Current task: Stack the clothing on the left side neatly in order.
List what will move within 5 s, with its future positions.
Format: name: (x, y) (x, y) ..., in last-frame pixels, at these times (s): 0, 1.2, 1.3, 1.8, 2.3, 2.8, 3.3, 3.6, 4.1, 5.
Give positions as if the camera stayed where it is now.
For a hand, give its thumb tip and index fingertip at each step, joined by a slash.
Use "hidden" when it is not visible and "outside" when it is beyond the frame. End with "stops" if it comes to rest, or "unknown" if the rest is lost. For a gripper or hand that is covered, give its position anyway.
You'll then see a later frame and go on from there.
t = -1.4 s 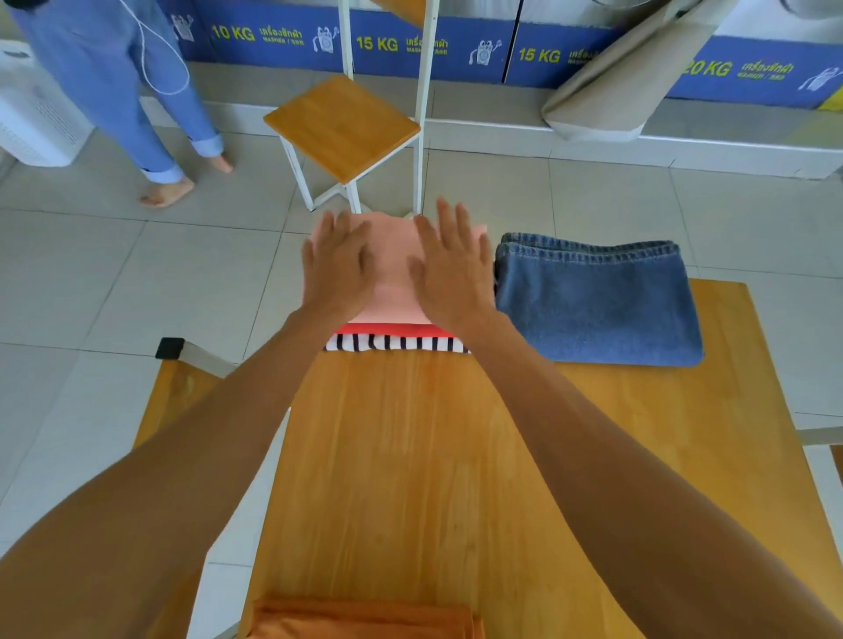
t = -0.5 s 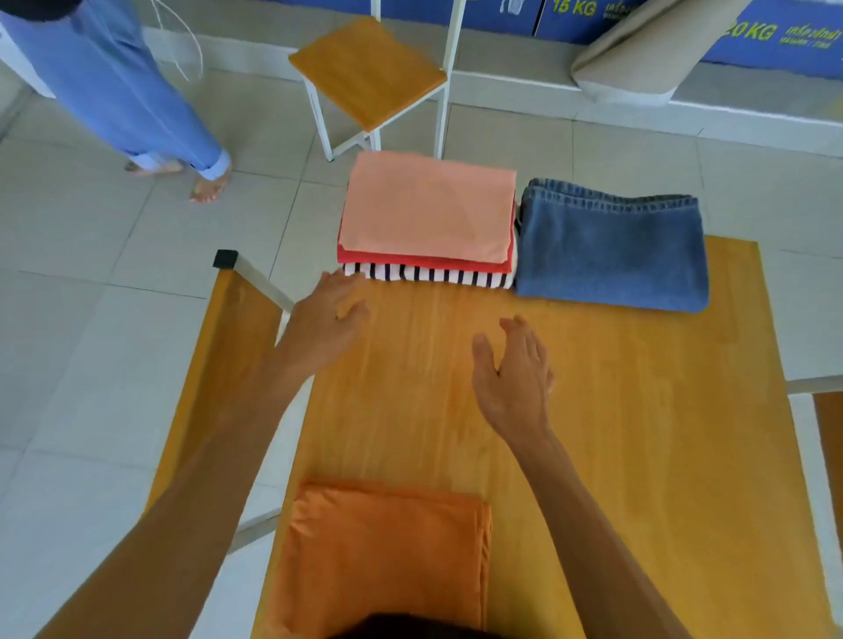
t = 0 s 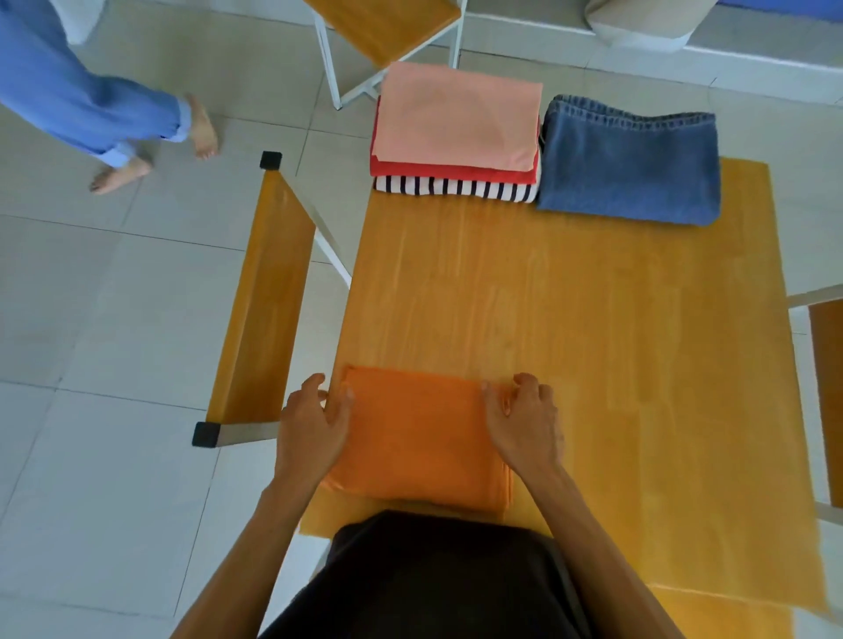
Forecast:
folded orange garment: (419, 439) (418, 425) (424, 414) (466, 177) (451, 124) (452, 118) (451, 126) stops
left hand: (352, 384)/(328, 373) (365, 379)/(353, 379) (373, 364)/(363, 363) (411, 96)/(398, 116) (396, 74)/(388, 88) (392, 69)/(381, 79) (446, 91)/(444, 75) (418, 89)/(406, 70) (420, 85)/(408, 70) (413, 87)/(402, 74)
right hand: (486, 382)/(518, 378) (486, 410)/(497, 422) (501, 392)/(506, 404) (561, 135)/(557, 159) (530, 93)/(530, 121) (536, 85)/(540, 100) (454, 98)/(462, 75) (493, 89)/(517, 67) (458, 95)/(477, 66) (479, 102)/(508, 77)

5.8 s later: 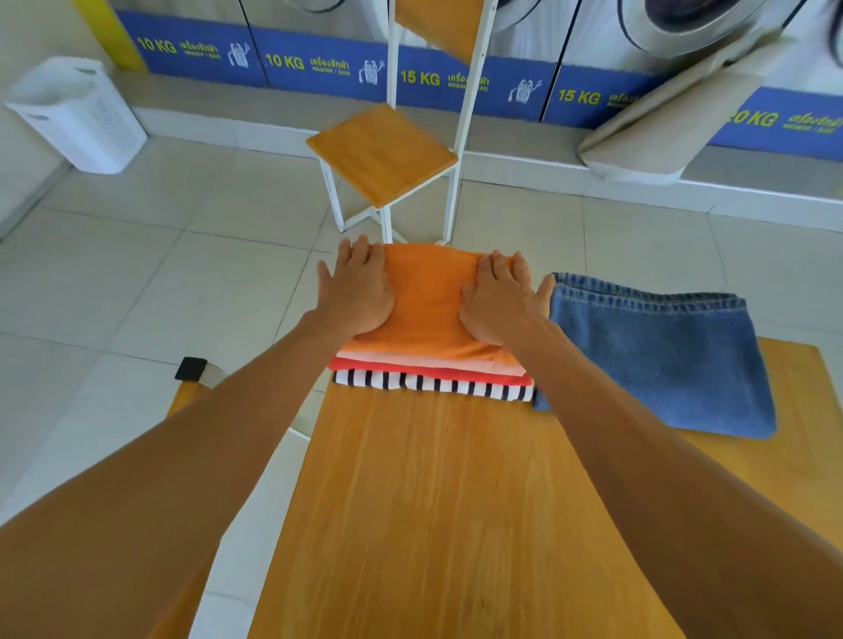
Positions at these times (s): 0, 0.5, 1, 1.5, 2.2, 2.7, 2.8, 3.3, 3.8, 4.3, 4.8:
left hand: (388, 269)/(380, 241) (443, 284)/(438, 256) (415, 268)/(399, 250) (402, 268)/(392, 249) (375, 275)/(355, 254) (347, 317)/(336, 333) (339, 320)/(330, 330) (333, 318)/(322, 330) (335, 311)/(325, 325) (339, 292)/(336, 300) (354, 265)/(341, 273)
right hand: (471, 282)/(486, 248) (443, 291)/(458, 254) (455, 284)/(480, 255) (462, 282)/(495, 255) (481, 286)/(506, 259) (525, 334)/(533, 346) (539, 339)/(537, 348) (519, 352)/(526, 358) (543, 349)/(542, 353) (556, 326)/(561, 350) (536, 292)/(534, 318)

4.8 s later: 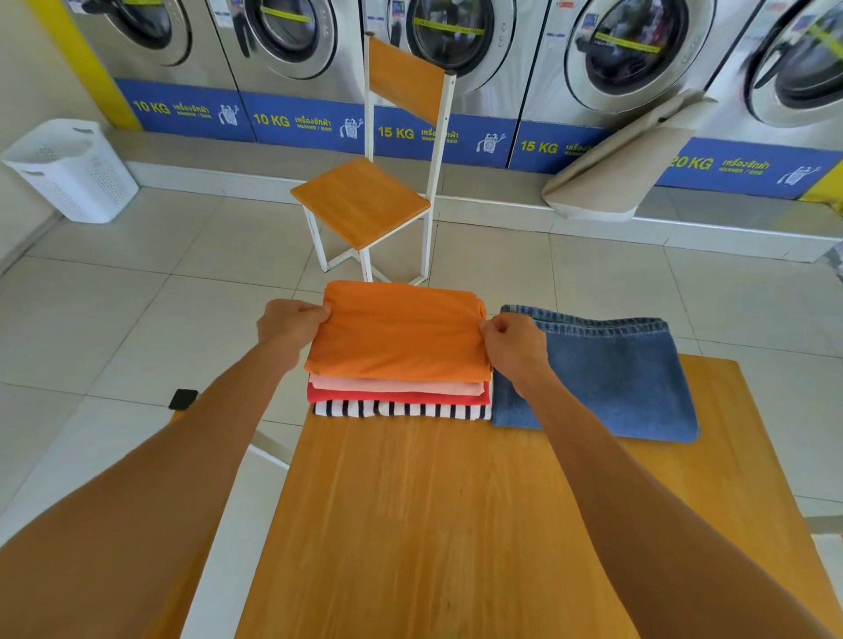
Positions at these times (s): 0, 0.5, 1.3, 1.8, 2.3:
left hand: (330, 303)/(319, 311) (328, 288)/(320, 297) (385, 306)/(387, 292) (352, 327)/(343, 300) (335, 365)/(331, 354)
right hand: (488, 322)/(487, 344) (485, 298)/(480, 315) (404, 315)/(404, 295) (422, 337)/(433, 305) (444, 373)/(466, 345)

